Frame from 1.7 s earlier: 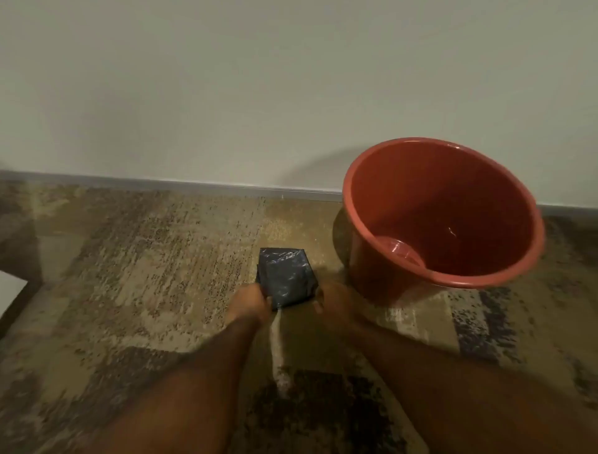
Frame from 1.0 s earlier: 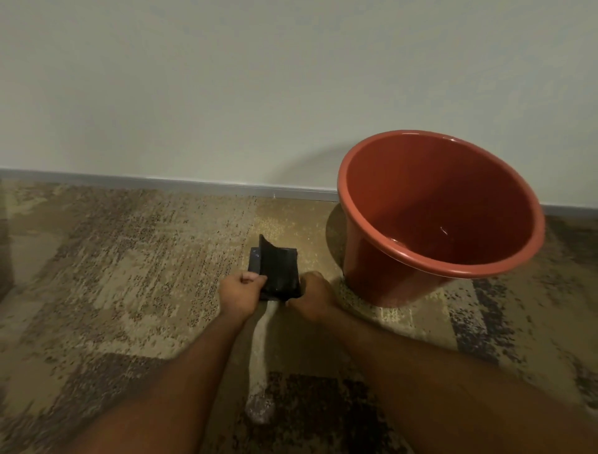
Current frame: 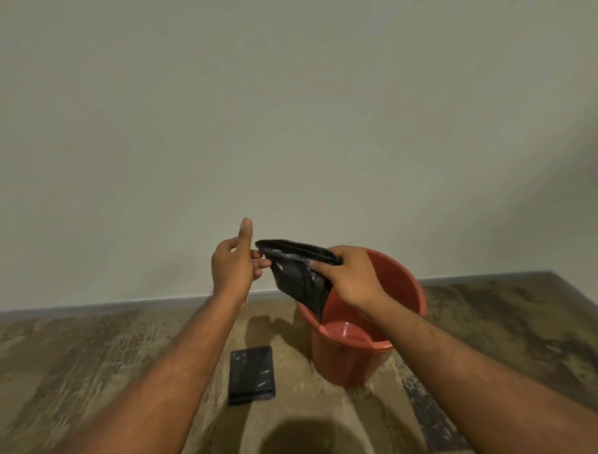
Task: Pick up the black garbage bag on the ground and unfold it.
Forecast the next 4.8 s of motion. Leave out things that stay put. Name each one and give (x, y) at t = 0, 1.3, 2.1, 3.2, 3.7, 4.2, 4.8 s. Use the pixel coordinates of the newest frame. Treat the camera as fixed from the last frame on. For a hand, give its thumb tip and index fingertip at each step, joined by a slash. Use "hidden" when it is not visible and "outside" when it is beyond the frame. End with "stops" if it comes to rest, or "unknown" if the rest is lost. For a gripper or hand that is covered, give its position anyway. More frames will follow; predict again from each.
black garbage bag: (301, 271) (293, 267) (235, 290) (279, 282) (287, 322) (314, 293) (290, 287)
left hand: (248, 221)/(251, 239) (271, 235)/(275, 246) (233, 176)/(237, 203) (255, 204)/(257, 221) (268, 263)/(268, 267) (245, 257)/(249, 272) (196, 257)/(206, 249)
right hand: (309, 261)/(315, 273) (319, 247)/(312, 249) (298, 244)/(297, 256) (337, 209)/(337, 226) (307, 262)/(301, 265) (331, 249)/(318, 248) (353, 266)/(354, 264)

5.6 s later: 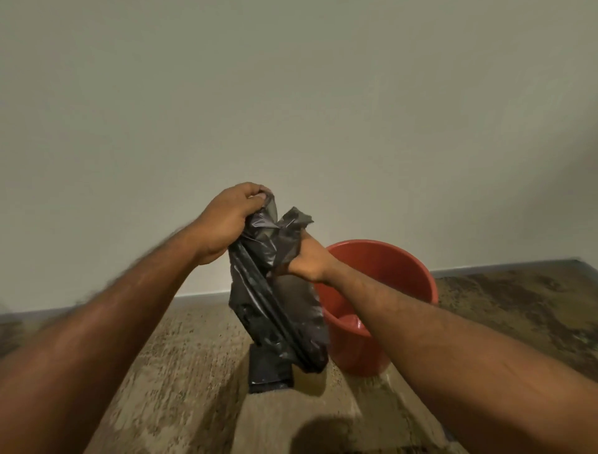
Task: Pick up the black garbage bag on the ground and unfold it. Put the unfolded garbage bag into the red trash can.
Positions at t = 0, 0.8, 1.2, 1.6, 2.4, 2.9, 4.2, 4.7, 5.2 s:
black garbage bag: (276, 281) (259, 255) (267, 234) (318, 144) (385, 278) (374, 286) (365, 278) (364, 276) (369, 280)
left hand: (262, 193)/(274, 198) (187, 241)/(194, 248) (163, 161)/(165, 162) (194, 66)/(193, 66) (294, 227)/(292, 229) (303, 243)/(300, 248) (337, 247)/(332, 237) (326, 237)/(327, 263) (335, 297)/(329, 301)
right hand: (269, 272)/(275, 243) (308, 246)/(308, 254) (327, 164)/(325, 173) (436, 78)/(428, 85) (469, 220)/(463, 232) (426, 242)/(428, 253) (386, 252)/(380, 245) (385, 256)/(395, 267) (415, 305)/(419, 303)

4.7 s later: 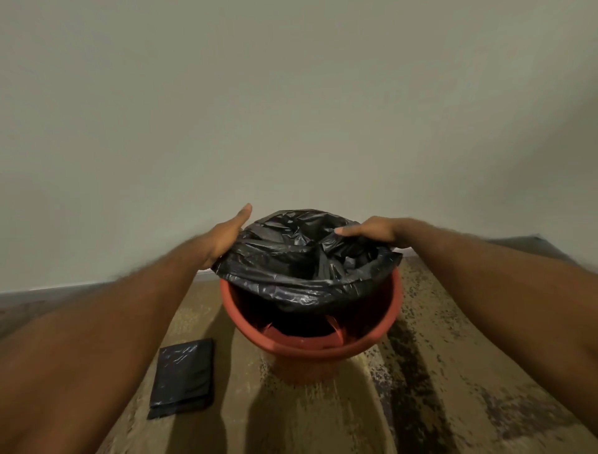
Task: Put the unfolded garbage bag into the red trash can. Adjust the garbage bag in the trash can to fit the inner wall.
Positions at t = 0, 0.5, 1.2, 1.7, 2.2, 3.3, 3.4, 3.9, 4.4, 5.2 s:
black garbage bag: (306, 260) (307, 269) (306, 290) (309, 287) (310, 290) (311, 289) (308, 294) (307, 291) (309, 289) (313, 296)
left hand: (254, 205)/(258, 242) (253, 296)/(247, 300) (242, 374)/(250, 362) (249, 262)/(238, 246) (248, 264)/(247, 267) (306, 288)/(304, 269) (296, 257)/(296, 249) (239, 262)/(239, 256) (238, 264)/(233, 255) (243, 265)/(241, 251)
right hand: (334, 233)/(348, 248) (369, 304)/(375, 299) (383, 373)/(366, 361) (361, 257)/(355, 249) (367, 263)/(366, 269) (294, 302)/(304, 285) (300, 260)/(310, 259) (307, 244)/(315, 215) (307, 319)/(308, 310) (309, 349)/(317, 348)

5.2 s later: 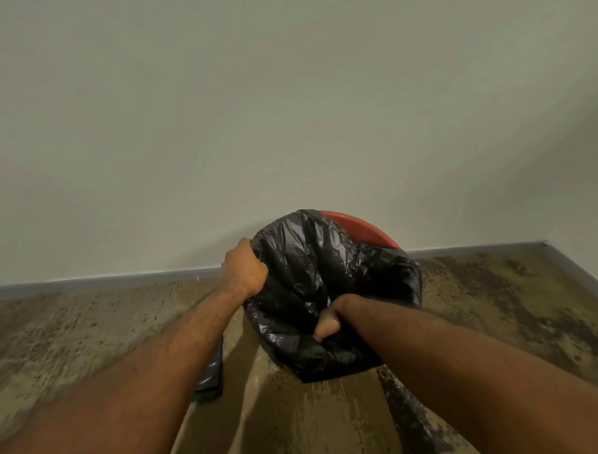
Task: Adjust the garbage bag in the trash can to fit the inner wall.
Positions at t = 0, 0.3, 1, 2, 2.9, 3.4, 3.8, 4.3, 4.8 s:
left hand: (256, 260)/(254, 246) (252, 259)/(249, 248) (257, 254)/(248, 248) (257, 240)/(234, 234) (268, 292)/(237, 272) (256, 275)/(259, 287) (263, 298)/(269, 293) (262, 277)/(244, 283) (262, 292)/(262, 278)
right hand: (318, 344)/(325, 344) (319, 288)/(322, 282) (385, 231)/(386, 238) (374, 246)/(393, 243) (377, 293)/(404, 274) (389, 282)/(401, 277) (387, 303)/(391, 292) (391, 290)/(414, 279) (335, 350)/(341, 335)

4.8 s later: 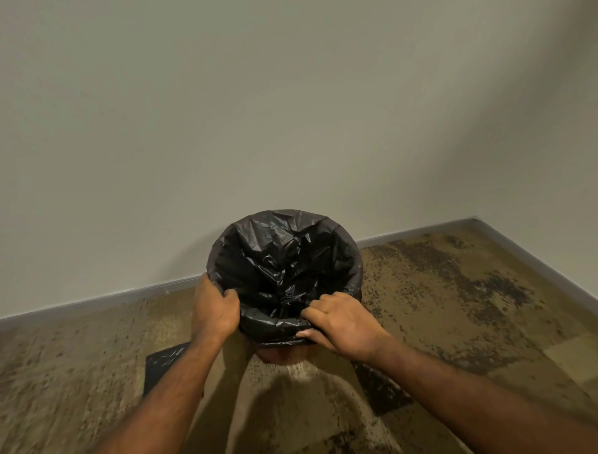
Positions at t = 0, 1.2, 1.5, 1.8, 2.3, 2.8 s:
black garbage bag: (285, 275) (366, 193) (421, 181) (454, 200) (487, 212) (489, 216)
red plastic trash can: (285, 300) (363, 213) (414, 202) (447, 215) (482, 224) (484, 228)
left hand: (230, 290)/(228, 277) (307, 212)/(301, 209) (362, 191)/(353, 187) (406, 215)/(400, 211) (455, 222)/(438, 219) (463, 224)/(439, 223)
right hand: (297, 328)/(304, 316) (443, 204)/(459, 185) (501, 200)/(494, 198) (522, 212)/(522, 210) (538, 234)/(537, 225) (539, 239)/(540, 230)

